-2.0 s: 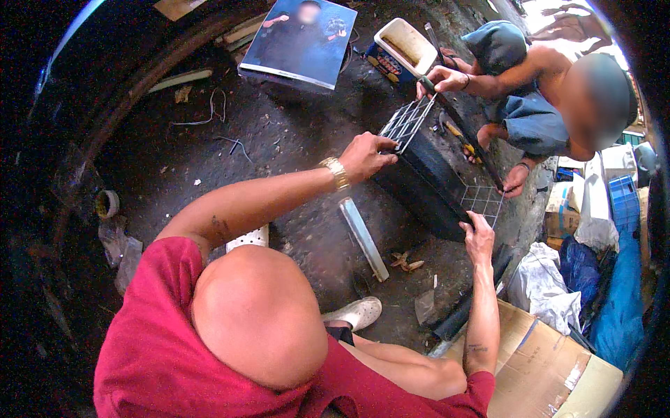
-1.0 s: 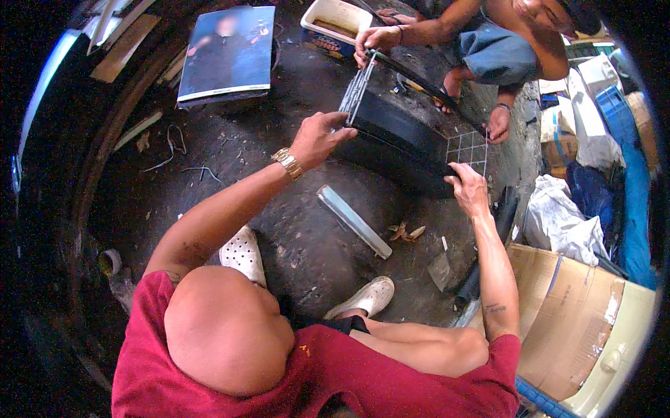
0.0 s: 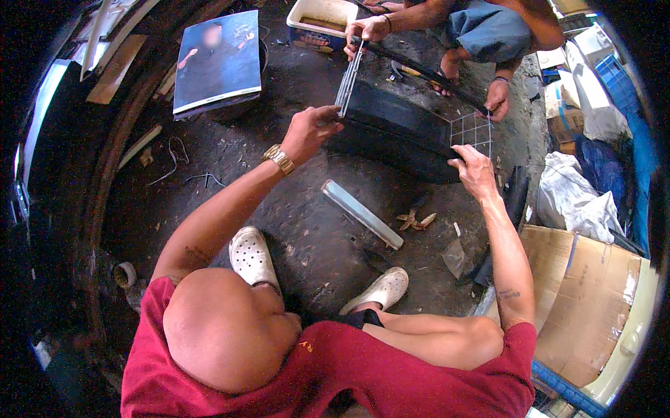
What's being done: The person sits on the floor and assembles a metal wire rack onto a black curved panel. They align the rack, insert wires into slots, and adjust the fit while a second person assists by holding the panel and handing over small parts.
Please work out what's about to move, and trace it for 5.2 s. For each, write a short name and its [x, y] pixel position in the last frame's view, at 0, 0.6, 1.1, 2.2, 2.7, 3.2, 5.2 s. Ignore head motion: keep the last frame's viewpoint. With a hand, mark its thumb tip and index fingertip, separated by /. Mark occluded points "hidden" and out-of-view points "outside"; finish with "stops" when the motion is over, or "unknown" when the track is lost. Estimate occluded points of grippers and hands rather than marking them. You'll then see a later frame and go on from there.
left hand: [340, 127]/[338, 107] [345, 123]/[347, 92] [371, 133]/[387, 100] [375, 133]/[366, 115] [378, 134]/[371, 116] [375, 130]/[369, 115] [373, 129]/[365, 115]
right hand: [453, 161]/[455, 147] [452, 161]/[454, 147] [439, 157]/[442, 148] [442, 155]/[446, 149] [443, 156]/[447, 150] [438, 156]/[442, 149] [474, 175]/[481, 165]

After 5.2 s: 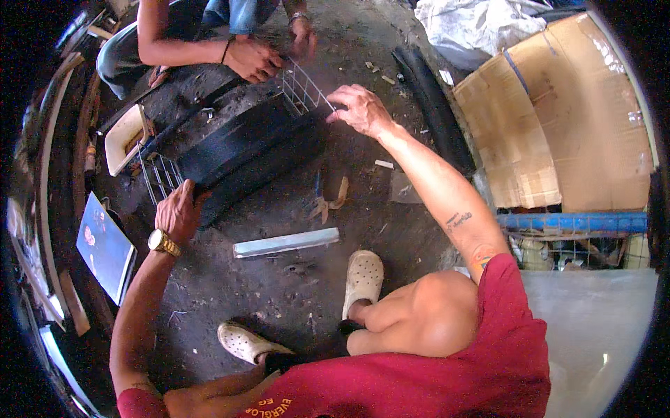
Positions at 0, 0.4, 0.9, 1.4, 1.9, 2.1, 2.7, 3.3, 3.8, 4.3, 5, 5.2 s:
left hand: [205, 194]/[191, 192] [202, 195]/[188, 192] [205, 194]/[192, 191] [203, 193]/[192, 191] [203, 195]/[197, 195] [215, 192]/[208, 190] [223, 189]/[208, 183] [213, 196]/[198, 185] [209, 193]/[192, 193] [203, 193]/[190, 192] [213, 191]/[198, 189] [211, 198]/[200, 193]
right hand: [331, 117]/[330, 100] [328, 117]/[327, 100] [331, 118]/[328, 98] [336, 114]/[332, 90] [326, 277]/[312, 255] [330, 271]/[316, 256] [264, 274]/[248, 253] [361, 138]/[359, 125] [331, 122]/[326, 95] [330, 118]/[328, 101] stops

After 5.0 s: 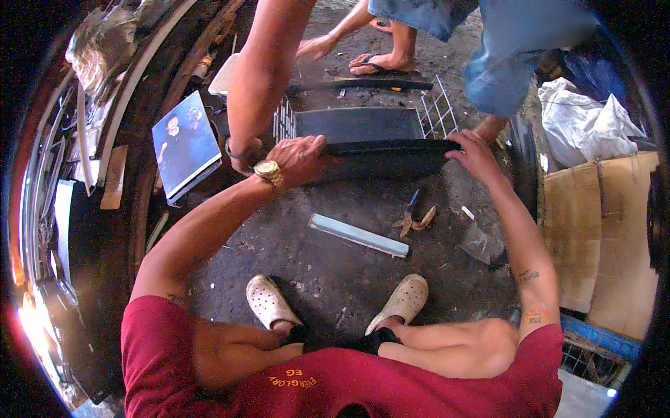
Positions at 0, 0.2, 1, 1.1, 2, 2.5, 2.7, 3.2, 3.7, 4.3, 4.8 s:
left hand: [331, 158]/[317, 148] [324, 162]/[314, 152] [364, 156]/[351, 148] [369, 159]/[351, 147] [355, 149]/[353, 143] [365, 145]/[361, 145] [369, 142]/[364, 142] [367, 145]/[361, 144] [362, 142]/[357, 142] [366, 143]/[361, 142] [358, 154]/[343, 143]
right hand: [451, 154]/[452, 136] [452, 152]/[451, 136] [456, 153]/[455, 137] [454, 153]/[454, 136] [455, 151]/[454, 135] [463, 148]/[461, 132] [465, 146]/[464, 131] [462, 148]/[462, 132] [459, 149]/[458, 133] [462, 147]/[460, 132] [450, 149]/[449, 133]

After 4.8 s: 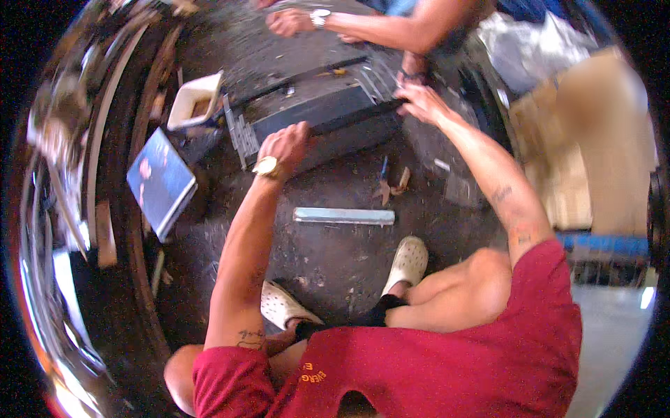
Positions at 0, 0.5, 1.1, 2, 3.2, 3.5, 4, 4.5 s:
left hand: [317, 139]/[300, 134] [307, 139]/[289, 132] [307, 137]/[289, 131] [308, 137]/[289, 130] [302, 124]/[300, 119] [301, 116]/[300, 110] [314, 125]/[298, 114] [313, 131]/[296, 122]
right hand: [404, 109]/[398, 96] [394, 108]/[387, 94] [395, 98]/[388, 94] [400, 100]/[388, 96] [403, 112]/[400, 97] [409, 108]/[406, 92] [405, 111]/[403, 96] [403, 118]/[402, 102]

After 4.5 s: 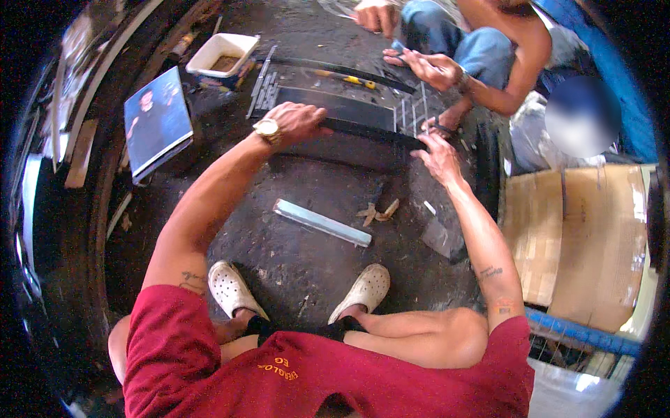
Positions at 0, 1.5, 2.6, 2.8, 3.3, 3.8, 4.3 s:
left hand: [329, 132]/[316, 116] [324, 129]/[310, 116] [323, 129]/[311, 115] [323, 129]/[311, 115] [325, 129]/[312, 115] [315, 130]/[309, 117] [326, 129]/[315, 114]
right hand: [415, 153]/[420, 138] [417, 197]/[425, 170] [423, 153]/[428, 145] stops

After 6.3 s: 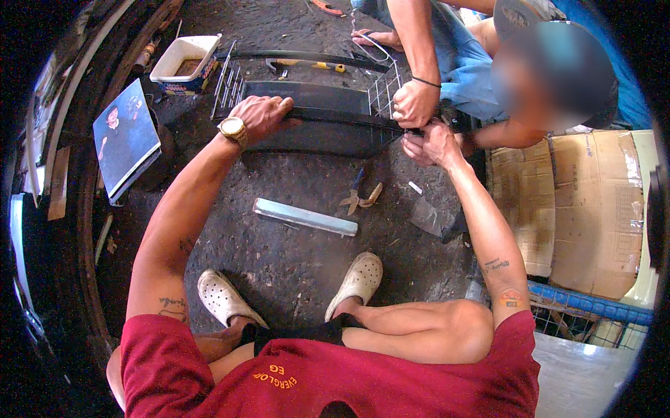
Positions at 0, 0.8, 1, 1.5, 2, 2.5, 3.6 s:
right hand: [416, 134]/[413, 131] [432, 128]/[424, 118] [440, 131]/[433, 119] [444, 116]/[438, 108] [441, 170]/[443, 166] [372, 209]/[364, 196] [411, 191]/[422, 181]

